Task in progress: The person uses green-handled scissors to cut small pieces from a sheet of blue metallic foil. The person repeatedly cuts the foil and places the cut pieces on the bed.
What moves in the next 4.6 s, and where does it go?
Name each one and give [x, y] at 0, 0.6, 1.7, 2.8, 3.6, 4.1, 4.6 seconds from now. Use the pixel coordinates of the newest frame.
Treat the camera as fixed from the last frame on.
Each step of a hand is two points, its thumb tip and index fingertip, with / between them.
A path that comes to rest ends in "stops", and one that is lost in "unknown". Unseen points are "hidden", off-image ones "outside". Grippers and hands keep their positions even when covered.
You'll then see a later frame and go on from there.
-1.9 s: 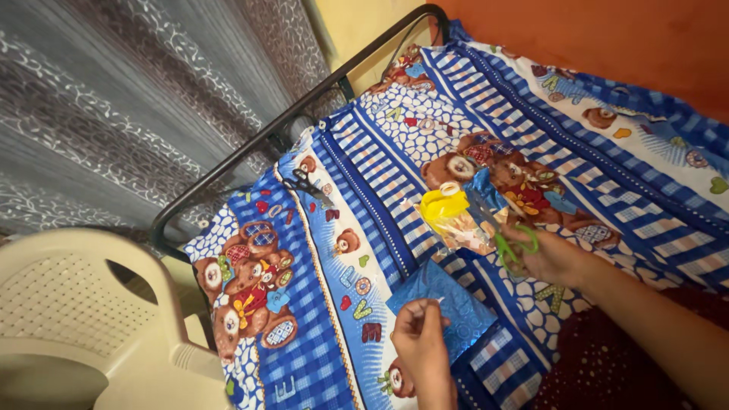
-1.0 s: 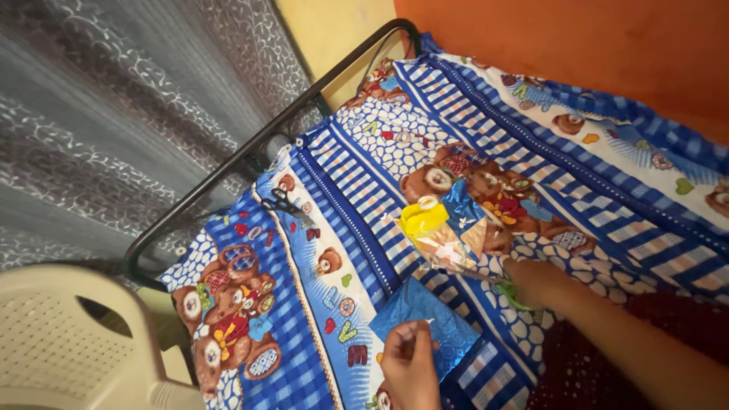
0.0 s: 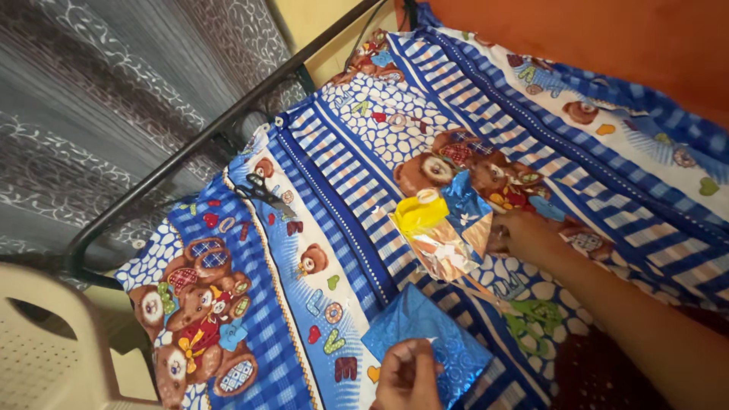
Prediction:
small silvery-white foil piece: [432, 339] [436, 343] [446, 346] [461, 347] hidden hidden hidden
left hand: [425, 345]/[423, 345] [430, 346]/[429, 346] [439, 349]/[438, 350] [453, 353]/[452, 355] [430, 360]/[427, 352] [456, 389]/[456, 380] [551, 394]/[541, 391]
right hand: [496, 245]/[490, 227] [498, 245]/[497, 235] [466, 248]/[457, 241] [446, 248]/[445, 242] [523, 279]/[515, 274] [557, 310]/[543, 305] [566, 295]/[552, 293]

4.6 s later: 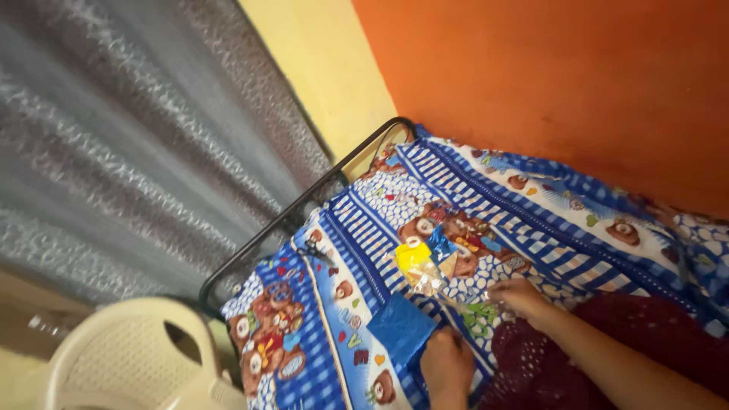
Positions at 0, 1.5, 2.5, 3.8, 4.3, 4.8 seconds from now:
left hand: [460, 338]/[457, 339] [487, 334]/[488, 328] [433, 328]/[416, 311] [428, 314]/[425, 312] stops
right hand: [489, 295]/[484, 296] [456, 285]/[457, 285] [441, 310]/[439, 307] [435, 311]/[428, 307] [434, 307]/[430, 305] [432, 304]/[428, 301]

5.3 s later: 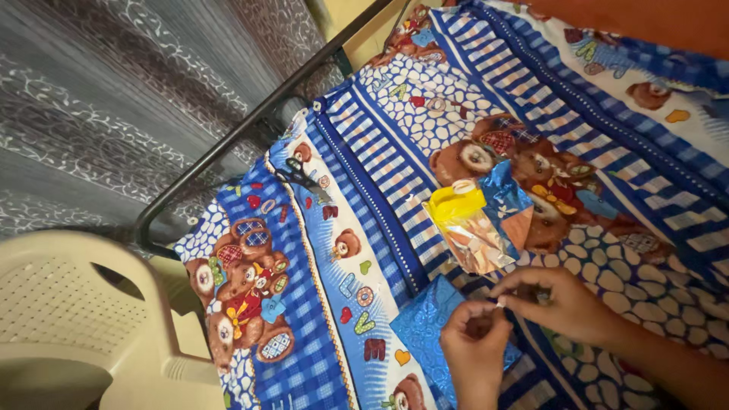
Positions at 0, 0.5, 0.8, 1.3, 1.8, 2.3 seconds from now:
green-handled scissors: [561, 325] [561, 325] [561, 325] [561, 325] [532, 306] [553, 310]
small silvery-white foil piece: [500, 303] [499, 302] [485, 297] [493, 296] [457, 287] [443, 287]
left hand: [501, 313]/[496, 312] [495, 306]/[496, 308] [478, 303]/[481, 303] [489, 303]/[488, 304] [453, 300]/[456, 297] [441, 301]/[446, 297]
right hand: [506, 305]/[496, 298] [505, 305]/[494, 294] [511, 284]/[504, 278] [505, 296]/[501, 293] [550, 329]/[544, 298] [590, 324]/[554, 301]

